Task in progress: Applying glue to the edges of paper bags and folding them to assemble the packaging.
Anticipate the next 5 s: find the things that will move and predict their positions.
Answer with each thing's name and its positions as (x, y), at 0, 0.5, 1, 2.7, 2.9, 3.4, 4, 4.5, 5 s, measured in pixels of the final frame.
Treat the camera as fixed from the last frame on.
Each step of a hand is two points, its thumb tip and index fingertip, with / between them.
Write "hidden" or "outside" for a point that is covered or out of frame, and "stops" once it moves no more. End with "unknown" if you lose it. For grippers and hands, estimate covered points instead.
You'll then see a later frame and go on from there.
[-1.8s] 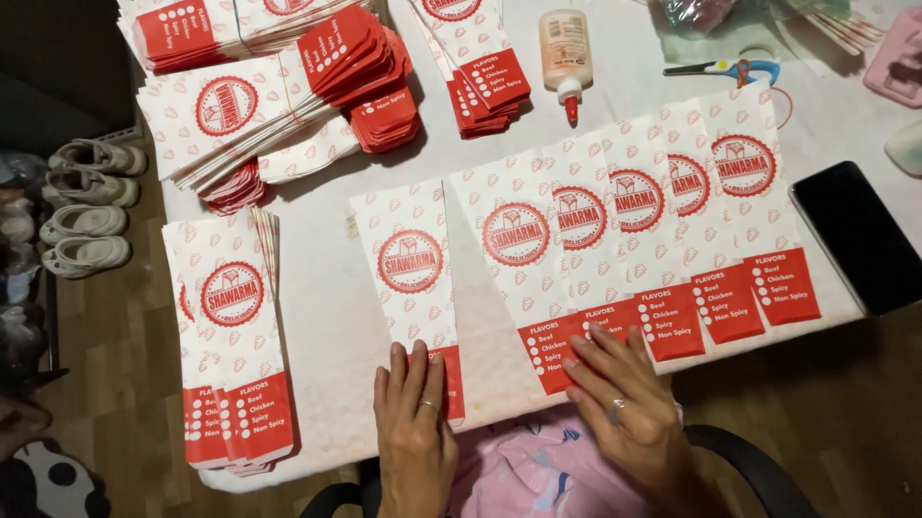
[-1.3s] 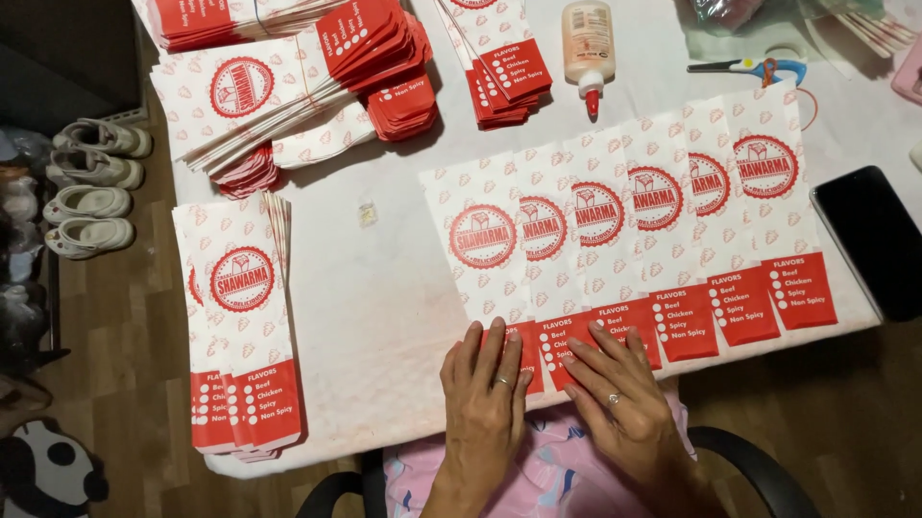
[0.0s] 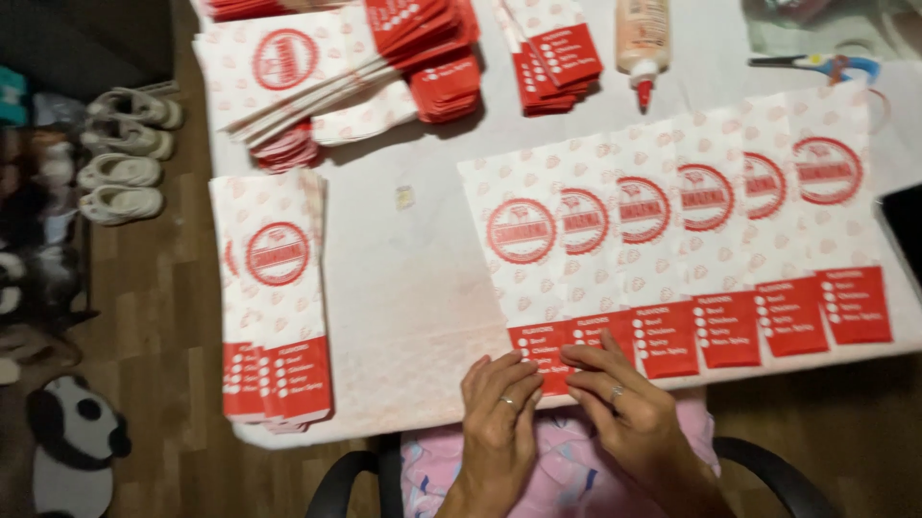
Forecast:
red and white shawarma paper bag: (282, 295) (282, 295) (457, 279) (678, 181) (689, 83) (438, 282) (457, 285) (460, 284) (465, 288)
red and white shawarma paper bag: hidden hidden hidden (408, 309) (394, 294) stops
left hand: (536, 386)/(540, 375) (385, 353)/(304, 320) (485, 386)/(480, 320) (410, 338)/(396, 315) (409, 336)/(400, 281) (412, 335)/(394, 281) (481, 399)/(481, 361) (487, 410)/(482, 382) (482, 423)/(480, 410)
right hand: (573, 387)/(565, 378) (572, 392)/(560, 370) (573, 395)/(554, 374) (805, 317)/(814, 304) (759, 260)/(751, 228) (465, 410)/(451, 380) (546, 400)/(542, 375) (536, 404)/(535, 381) (504, 421)/(503, 405)

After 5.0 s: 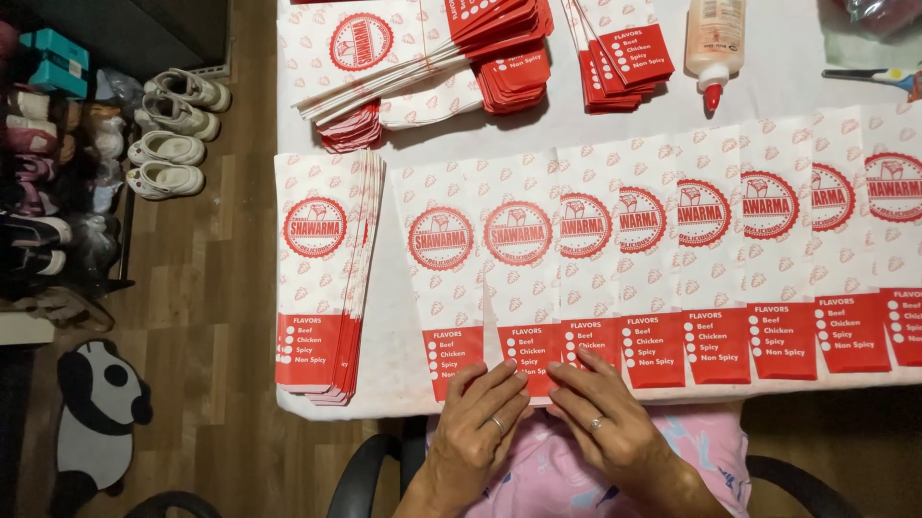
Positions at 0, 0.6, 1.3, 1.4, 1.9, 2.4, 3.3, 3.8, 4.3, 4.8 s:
red and white shawarma paper bag: (445, 278) (445, 278) (455, 279) (456, 281) (454, 281) (455, 280) (464, 271) stops
red and white shawarma paper bag: (314, 268) (314, 268) (314, 268) (314, 268) (314, 268) (314, 268) (323, 273) (354, 278) (398, 288) (399, 286)
left hand: (531, 407)/(529, 394) (519, 386)/(523, 383) (473, 379)/(474, 342) (477, 382)/(474, 348) (468, 416)/(461, 398) (461, 396)/(463, 391) (347, 335)/(338, 325) (379, 337)/(374, 333) (401, 386)/(428, 338) (397, 405)/(396, 384)
right hand: (551, 408)/(552, 392) (559, 393)/(555, 385) (558, 401)/(542, 377) (557, 402)/(541, 376) (483, 416)/(480, 395) (486, 399)/(488, 393) (501, 402)/(476, 378) (501, 404)/(474, 379) (501, 404)/(471, 380) (448, 424)/(424, 400)

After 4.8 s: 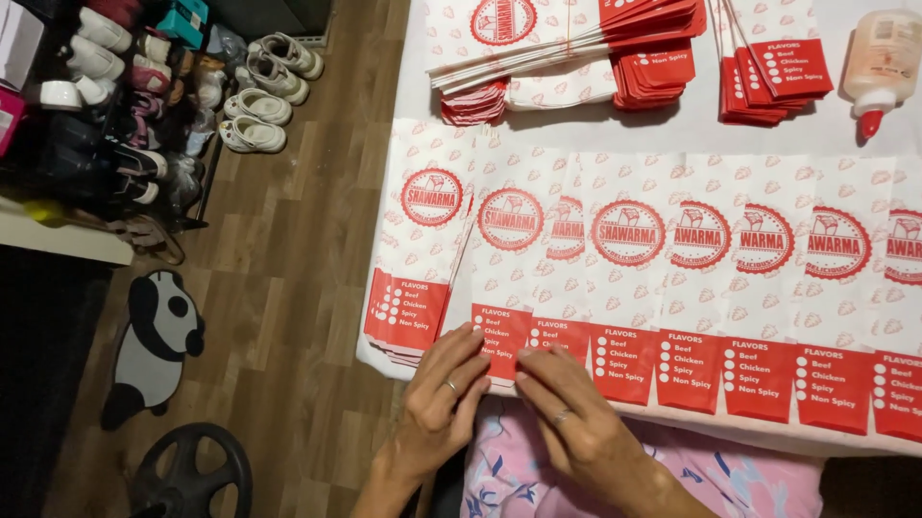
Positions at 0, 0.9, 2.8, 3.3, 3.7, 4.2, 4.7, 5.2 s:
red and white shawarma paper bag: (506, 260) (502, 259) (603, 239) stops
glue bottle with red nozzle: (882, 66) (882, 66) (892, 44) outside outside outside outside outside
right hand: (535, 404)/(517, 375) (508, 377)/(511, 375) (853, 55)/(915, 42) outside outside outside outside outside

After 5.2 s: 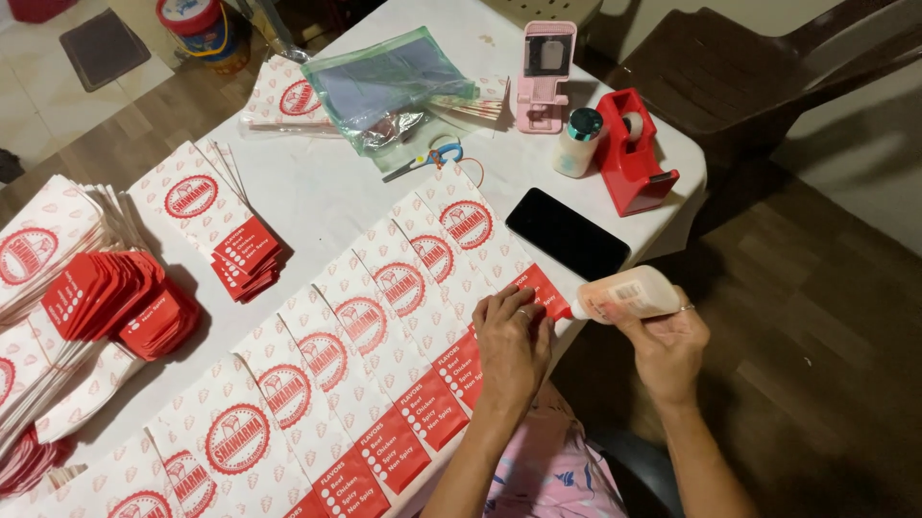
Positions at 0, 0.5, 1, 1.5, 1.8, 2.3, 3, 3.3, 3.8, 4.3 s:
glue bottle with red nozzle: (625, 298) (615, 302) (649, 290) (597, 318) (566, 340) (598, 324) (621, 318) (573, 346) (536, 370) (560, 360)
left hand: (552, 318)/(544, 312) (537, 315)/(543, 314) (533, 318)/(539, 316) (527, 372)/(517, 351) (530, 378)/(515, 348) (524, 357)/(517, 349) (493, 360)/(497, 360) (485, 394)/(481, 384) (495, 409)/(479, 377) (482, 388)/(480, 383)
right hand: (604, 307)/(630, 294) (597, 309)/(622, 299) (638, 295)/(667, 277) (579, 330)/(602, 305) (553, 355)/(571, 335) (580, 335)/(603, 315) (610, 327)/(635, 305) (562, 362)/(578, 334) (525, 387)/(539, 363) (550, 375)/(565, 351)

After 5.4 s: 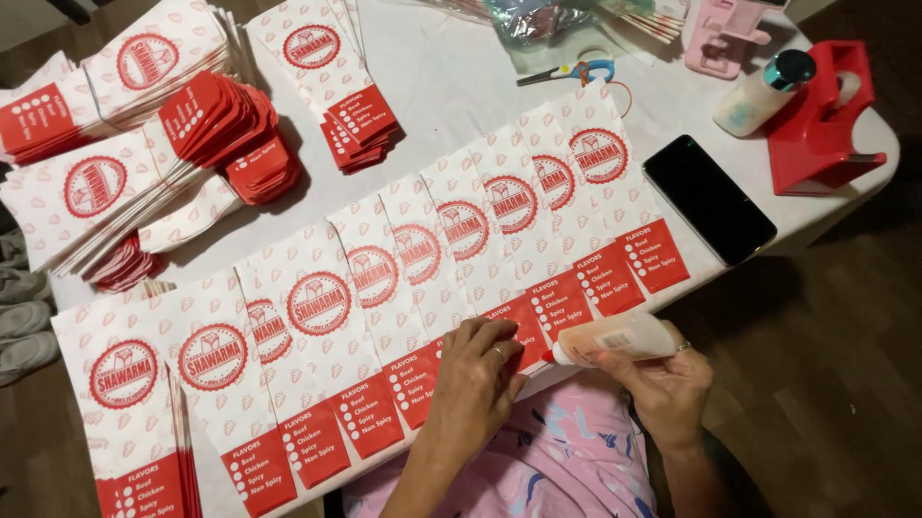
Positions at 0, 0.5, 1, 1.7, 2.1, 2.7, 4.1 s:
glue bottle with red nozzle: (614, 341) (622, 339) (587, 352) (563, 357) (535, 371) stops
left hand: (525, 376)/(521, 348) (527, 365)/(520, 349) (511, 355)/(519, 344) (477, 394)/(472, 373) (482, 405)/(472, 373) (457, 386)/(472, 368) (422, 413)/(415, 395)
right hand: (598, 356)/(618, 333) (607, 354)/(630, 332) (575, 363)/(590, 348) (552, 372)/(565, 347) (527, 386)/(538, 369) (523, 389)/(536, 370) (518, 387)/(536, 372)

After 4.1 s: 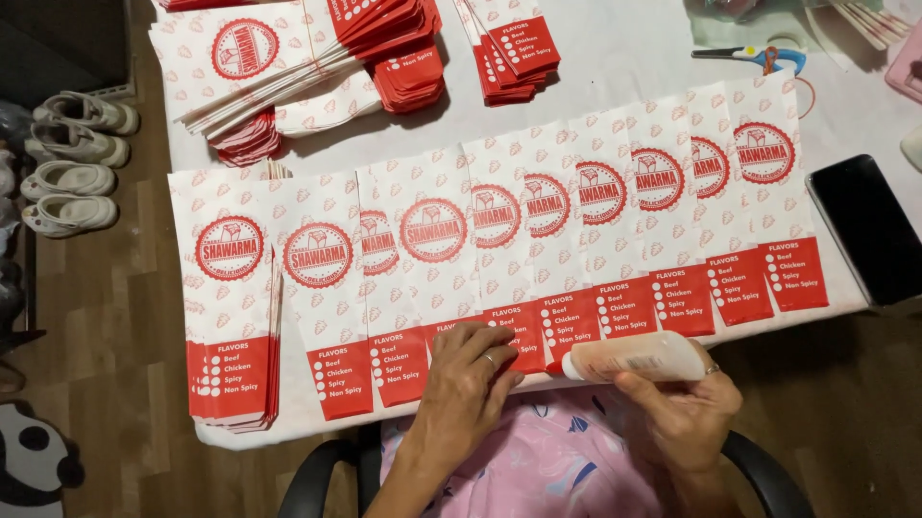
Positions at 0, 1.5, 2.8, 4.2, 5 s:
glue bottle with red nozzle: (632, 360) (509, 376) (542, 363) (452, 377) (423, 378)
left hand: (522, 371)/(517, 351) (458, 402)/(454, 365) (399, 384)/(397, 374) (371, 400)/(392, 374) (320, 403)/(322, 391)
right hand: (617, 372)/(639, 361) (498, 395)/(522, 363) (524, 378)/(528, 368) (443, 398)/(463, 373) (417, 401)/(433, 373)

